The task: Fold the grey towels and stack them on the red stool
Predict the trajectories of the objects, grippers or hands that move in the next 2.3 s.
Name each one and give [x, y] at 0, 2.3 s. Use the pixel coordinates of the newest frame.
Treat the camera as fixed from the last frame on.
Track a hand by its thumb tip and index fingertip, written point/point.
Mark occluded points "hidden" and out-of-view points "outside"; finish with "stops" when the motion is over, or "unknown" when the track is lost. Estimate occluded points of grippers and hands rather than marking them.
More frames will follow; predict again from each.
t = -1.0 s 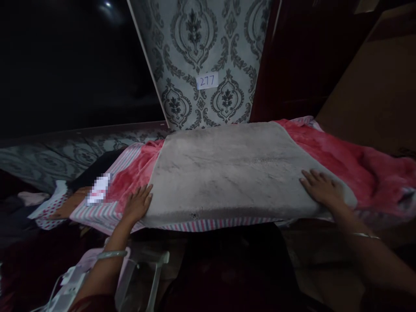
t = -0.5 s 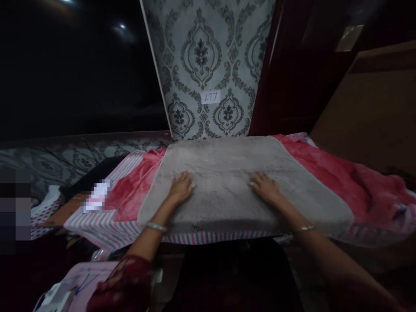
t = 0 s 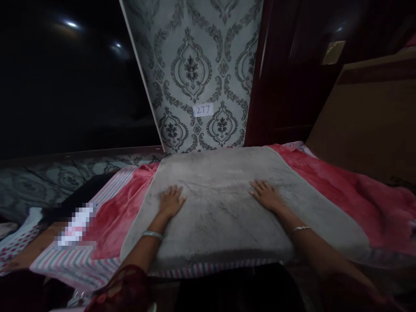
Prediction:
left hand: [185, 197]/[183, 189] [140, 222]/[140, 218]

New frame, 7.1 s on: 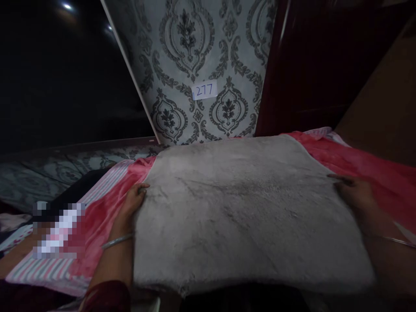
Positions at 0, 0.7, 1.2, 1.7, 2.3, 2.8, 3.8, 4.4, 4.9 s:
left hand: [147, 190]/[150, 187] [168, 186]/[164, 179] [183, 169]/[180, 163] [175, 166]/[167, 162] [196, 197]/[195, 183] [189, 220]/[189, 204] [206, 219]/[209, 202] [217, 210]/[217, 192] [213, 205]/[206, 188]

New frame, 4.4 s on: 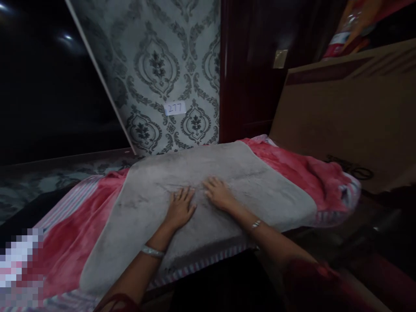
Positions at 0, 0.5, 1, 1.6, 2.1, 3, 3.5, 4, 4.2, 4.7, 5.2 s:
left hand: [195, 205]/[194, 191] [191, 202]/[184, 190] [188, 183]/[184, 175] [191, 179]/[188, 173] [176, 173]/[175, 168] [137, 217]/[134, 205] [179, 240]/[174, 221] [154, 233]/[150, 217] [151, 228]/[144, 215] [105, 246]/[105, 240] unknown
right hand: [207, 192]/[204, 183] [260, 180]/[264, 175] [212, 172]/[212, 167] [227, 166]/[226, 160] [235, 161]/[235, 157] [263, 186]/[263, 179] [212, 221]/[207, 208] [234, 207]/[229, 195] [198, 222]/[192, 210] [172, 212]/[168, 202] [135, 221]/[132, 211]

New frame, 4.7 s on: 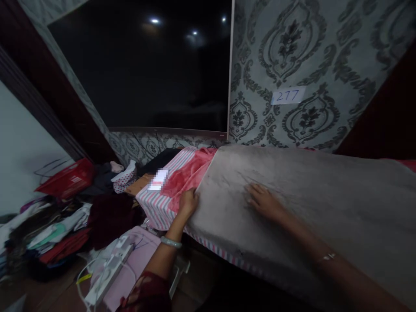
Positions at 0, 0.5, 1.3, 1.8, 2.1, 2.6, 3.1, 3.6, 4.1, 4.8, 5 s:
grey towel: [296, 208] [295, 204] [295, 198] stops
right hand: [248, 199]/[245, 188] [216, 189]/[213, 179] [223, 244]/[211, 226] [289, 201]/[287, 189] [287, 201]/[286, 189] [289, 202]/[287, 190] [289, 200]/[288, 189] [397, 226]/[402, 215] [328, 208]/[326, 194] outside outside

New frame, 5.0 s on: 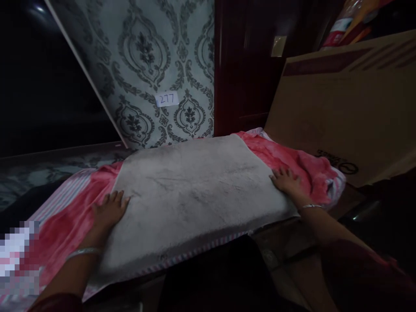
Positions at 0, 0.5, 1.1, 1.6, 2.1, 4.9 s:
left hand: [129, 196]/[124, 191] [175, 197]/[175, 186] [156, 190]/[152, 182] [182, 184]/[183, 175] [203, 183]/[201, 174] [118, 194]/[119, 188]
right hand: [268, 174]/[269, 169] [208, 191]/[205, 182] [241, 176]/[241, 169] [209, 174]/[208, 168] [245, 167]/[248, 162] [260, 161]/[254, 158]

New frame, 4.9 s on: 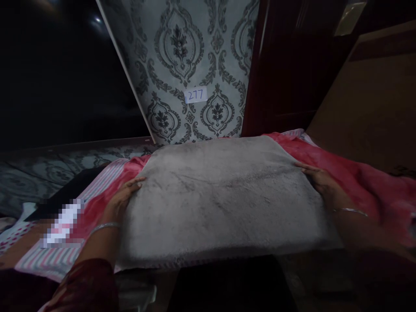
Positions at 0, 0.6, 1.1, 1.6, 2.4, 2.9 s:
grey towel: [222, 189] [222, 188] [223, 188] [224, 189] [215, 189] [212, 191]
left hand: [144, 185]/[145, 180] [144, 186]/[144, 182] [156, 183]/[158, 177] [169, 184]/[172, 184] [166, 181]/[167, 182] [164, 188]/[161, 184]

